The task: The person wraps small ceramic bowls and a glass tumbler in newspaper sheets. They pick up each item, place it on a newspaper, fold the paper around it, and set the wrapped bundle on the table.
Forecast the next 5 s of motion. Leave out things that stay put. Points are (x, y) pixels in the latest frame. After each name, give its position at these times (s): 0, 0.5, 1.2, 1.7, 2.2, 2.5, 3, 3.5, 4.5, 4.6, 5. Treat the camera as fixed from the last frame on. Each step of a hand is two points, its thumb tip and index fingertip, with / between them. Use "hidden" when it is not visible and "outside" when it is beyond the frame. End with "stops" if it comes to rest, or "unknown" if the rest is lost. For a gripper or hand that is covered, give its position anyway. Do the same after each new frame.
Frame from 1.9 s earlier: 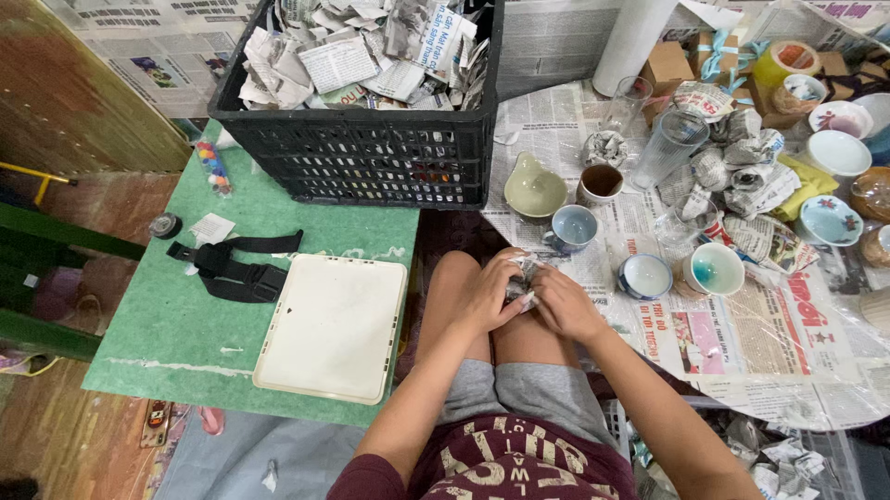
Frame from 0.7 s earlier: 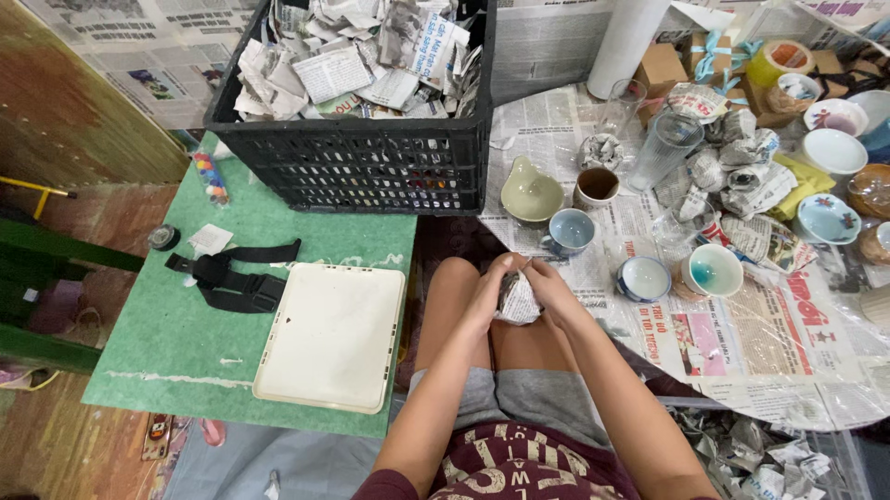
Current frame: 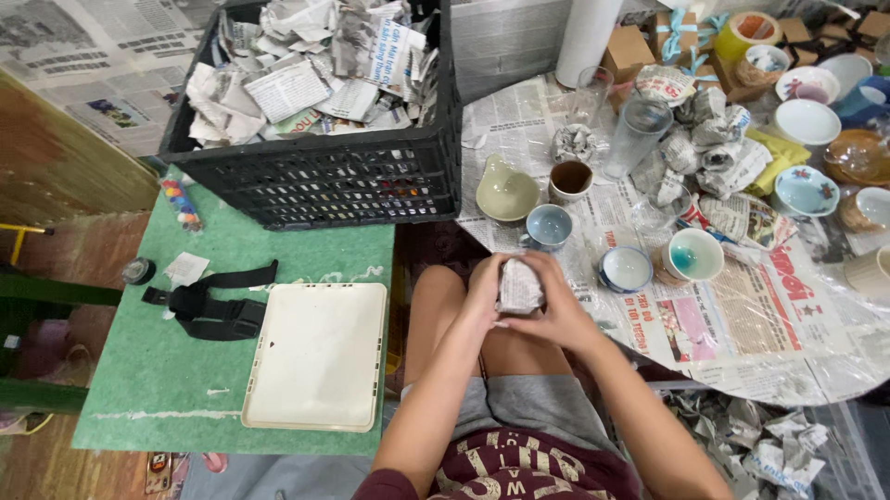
newspaper-wrapped bowl: (520, 287) (623, 265) (745, 195) (750, 197) (744, 202) stops
blue and white teacup: (624, 269) (624, 269) (624, 269) (621, 263) (615, 248) (605, 231) stops
newspaper sheet with green photo: hidden hidden hidden hidden hidden hidden hidden (359, 121) (365, 73) (385, 79) (486, 182)
left hand: (505, 251)/(518, 256) (601, 225)/(607, 228) (663, 244)/(668, 237) (628, 292)/(605, 233) (626, 274)/(601, 217) (595, 244)/(586, 209) (564, 249)/(560, 227) (332, 131)/(324, 114) (329, 123)/(308, 105) (329, 123)/(315, 106) (465, 213)/(452, 184)
right hand: (504, 325)/(520, 256) (606, 288)/(648, 234) (719, 210)/(780, 189) (717, 207)/(795, 195) (658, 227)/(687, 206) (598, 233)/(600, 212) (559, 210)/(560, 195) (402, 129)/(394, 114) (394, 76)/(407, 48) (415, 90)/(430, 65) (509, 194)/(525, 181)

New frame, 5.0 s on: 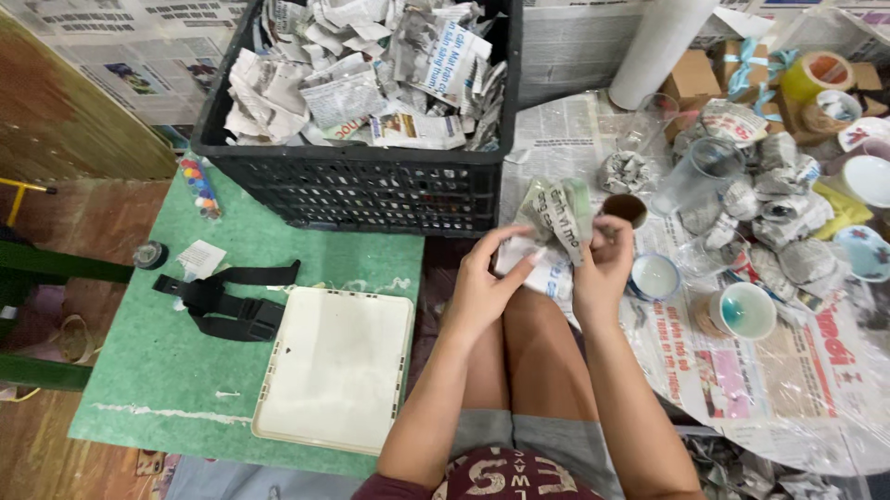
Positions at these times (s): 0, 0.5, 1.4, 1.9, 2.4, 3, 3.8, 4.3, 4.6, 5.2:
newspaper sheet with green photo: (556, 222) (598, 309) (592, 266) (563, 317) (564, 301) (566, 330) (514, 357) (524, 350) (518, 378) (545, 334)
newspaper scrap with blue lettering: (540, 274) (539, 290) (416, 104) stops
left hand: (536, 260)/(522, 224) (528, 278)/(525, 276) (522, 225)/(520, 214) (561, 336)/(559, 323) (559, 343)/(553, 327) (510, 323)/(509, 320) (503, 330)/(504, 312) (492, 328)/(501, 317) (430, 311)/(447, 327) (501, 358)/(487, 317)
right hand: (576, 235)/(596, 223) (650, 298)/(623, 286) (613, 298)/(615, 268) (595, 327)/(581, 305) (585, 339)/(586, 331) (629, 328)/(637, 336) (618, 384)/(580, 334) (578, 337)/(568, 333) (624, 320)/(618, 319) (666, 322)/(656, 312)

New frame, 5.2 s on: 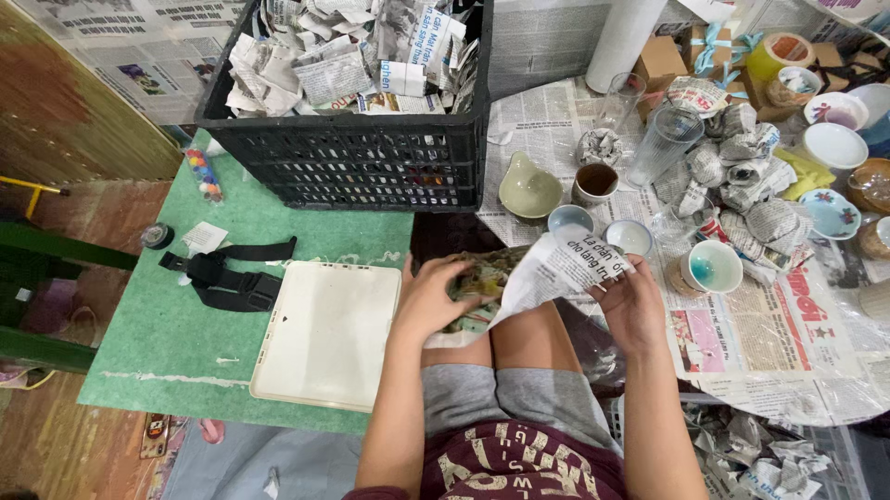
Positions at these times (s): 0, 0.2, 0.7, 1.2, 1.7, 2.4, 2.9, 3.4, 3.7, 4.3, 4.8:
newspaper sheet with green photo: (521, 282) (514, 271) (484, 297) (478, 290) (493, 290) (500, 293) (498, 293) (500, 292) (499, 293) (501, 292) (487, 292)
white bowl with teal center: (715, 267) (715, 267) (715, 267) (715, 267) (715, 267) (715, 267) (718, 265) (768, 302) (769, 305) (766, 312) (766, 312)
brown cup with white interior: (680, 276) (680, 276) (680, 276) (680, 276) (680, 276) (680, 276) (680, 276) (680, 276) (680, 276) (711, 278) (548, 264)
left hand: (481, 303)/(469, 268) (471, 292)/(488, 269) (523, 317)/(510, 276) (500, 321)/(513, 273) (545, 308)/(541, 271) (557, 312)/(548, 274) (554, 312)/(546, 278) (550, 312)/(544, 279) (550, 313)/(544, 280) (552, 315)/(544, 282) (547, 321)/(538, 282)
right hand: (630, 267)/(621, 258) (619, 267)/(616, 260) (602, 265)/(581, 265) (525, 319)/(543, 273) (553, 298)/(573, 274) (678, 290)/(734, 284) (692, 279)/(707, 278) (734, 299)/(754, 304) (728, 306)/(773, 310) (683, 287)/(694, 287) (548, 299)/(555, 289)

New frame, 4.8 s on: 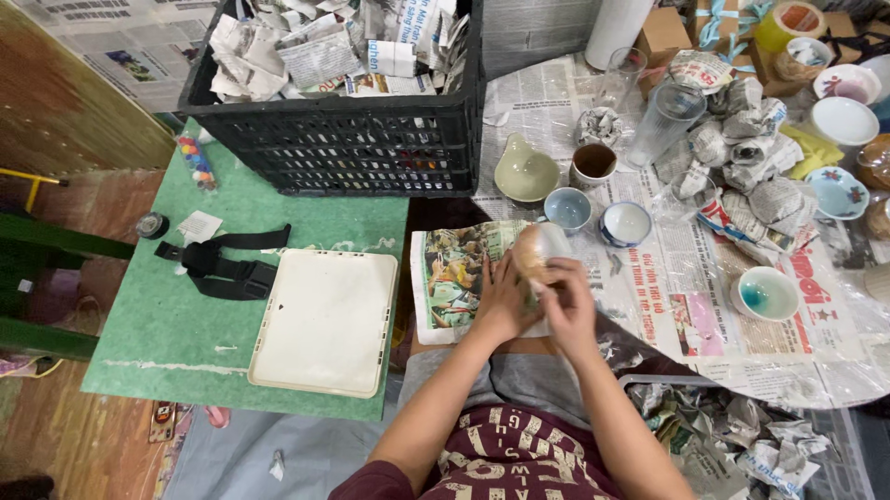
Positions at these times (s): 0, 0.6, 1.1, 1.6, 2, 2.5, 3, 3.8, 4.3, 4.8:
newspaper sheet with green photo: (480, 282) (492, 293) (498, 293) (506, 289) (531, 280) (535, 286) (524, 286) (507, 301) (514, 305) (517, 299)
brown cup with white interior: (540, 253) (526, 255) (517, 272) (514, 278) (514, 277) (515, 277) hidden hidden hidden hidden
left hand: (541, 310)/(532, 270) (499, 284)/(484, 246) (432, 290)/(420, 285) (459, 265)/(453, 263) (517, 291)/(512, 277) (517, 303)/(515, 284) (522, 305)/(516, 293) (473, 253)/(482, 245) (514, 271)/(525, 253) (514, 267)/(522, 253)
right hand: (541, 287)/(547, 277) (533, 275)/(530, 271) (515, 304)/(517, 292) (515, 312)/(517, 300) (515, 312)/(519, 293) (571, 265)/(591, 244) (531, 248)/(525, 244) (526, 278)/(518, 262) (535, 285)/(531, 272) (540, 287)/(545, 262)

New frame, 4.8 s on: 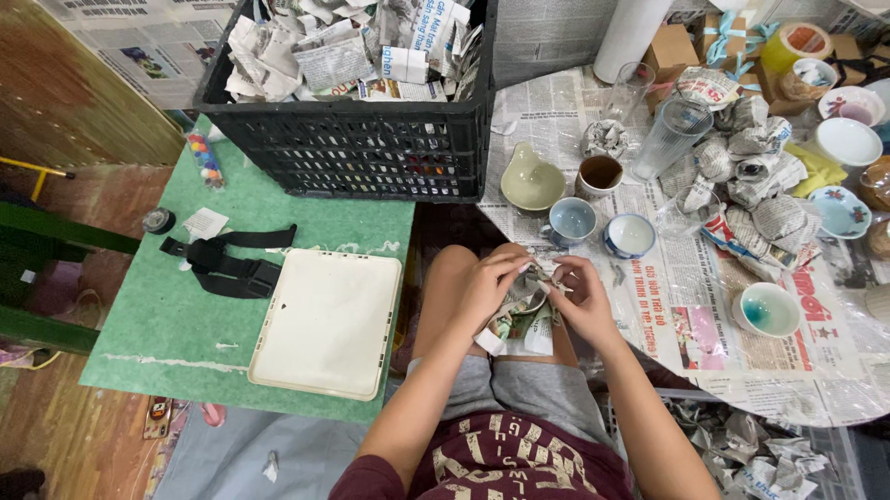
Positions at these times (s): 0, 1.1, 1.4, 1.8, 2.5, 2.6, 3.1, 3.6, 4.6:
newspaper sheet with green photo: (523, 303) (522, 306) (517, 308) (516, 302) (520, 297) (520, 296) (517, 290) (518, 282) (526, 276)
left hand: (520, 272)/(529, 258) (523, 270)/(532, 254) (523, 270)/(532, 256) (524, 273)/(531, 253) (520, 333)/(520, 300) (522, 318)/(518, 304) (517, 274)/(509, 273) (520, 314)/(511, 281) (528, 294)/(518, 284)
right hand: (546, 292)/(552, 267) (544, 331)/(539, 289) (539, 315)/(529, 298) (540, 295)/(539, 285) (537, 285)/(545, 278) (536, 287)/(541, 280) (508, 338)/(525, 288) (522, 299)/(525, 297) (539, 275)/(539, 260)

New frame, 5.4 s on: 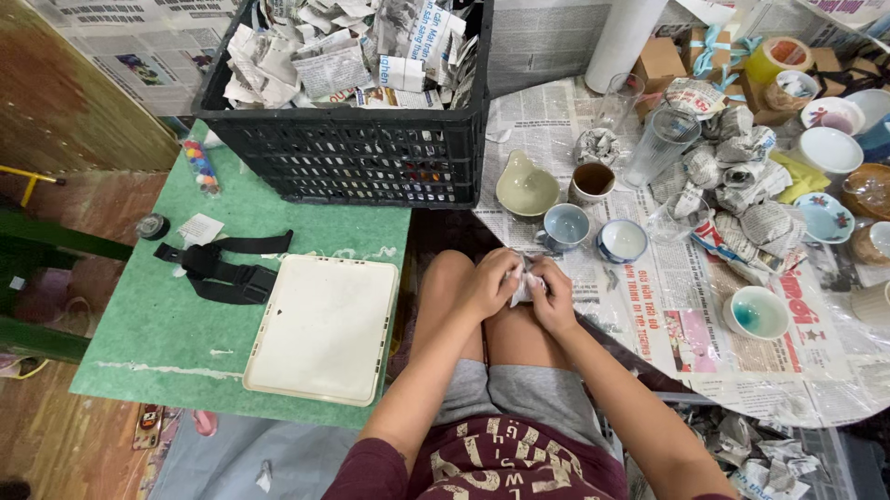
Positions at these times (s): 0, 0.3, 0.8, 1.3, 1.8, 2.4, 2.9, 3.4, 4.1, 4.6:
newspaper sheet with green photo: (524, 283) (521, 272) (519, 280) (517, 289) (546, 293) (602, 276) (642, 281) (823, 279) (807, 275) (817, 298)
left hand: (521, 275)/(513, 269) (513, 253)/(510, 245) (512, 258)/(516, 262) (512, 257)/(518, 255) (551, 265)/(548, 267) (600, 242)/(600, 248) (643, 251)/(639, 225) (698, 293)/(698, 285) (697, 279)/(699, 273) (657, 256)/(660, 251)
right hand: (532, 277)/(533, 277) (533, 254)/(533, 269) (542, 251)/(528, 253) (528, 268)/(516, 275) (569, 267)/(559, 263) (640, 275)/(635, 256) (656, 284)/(655, 280) (799, 279)/(819, 291) (827, 251)/(838, 249) (818, 236)/(814, 240)

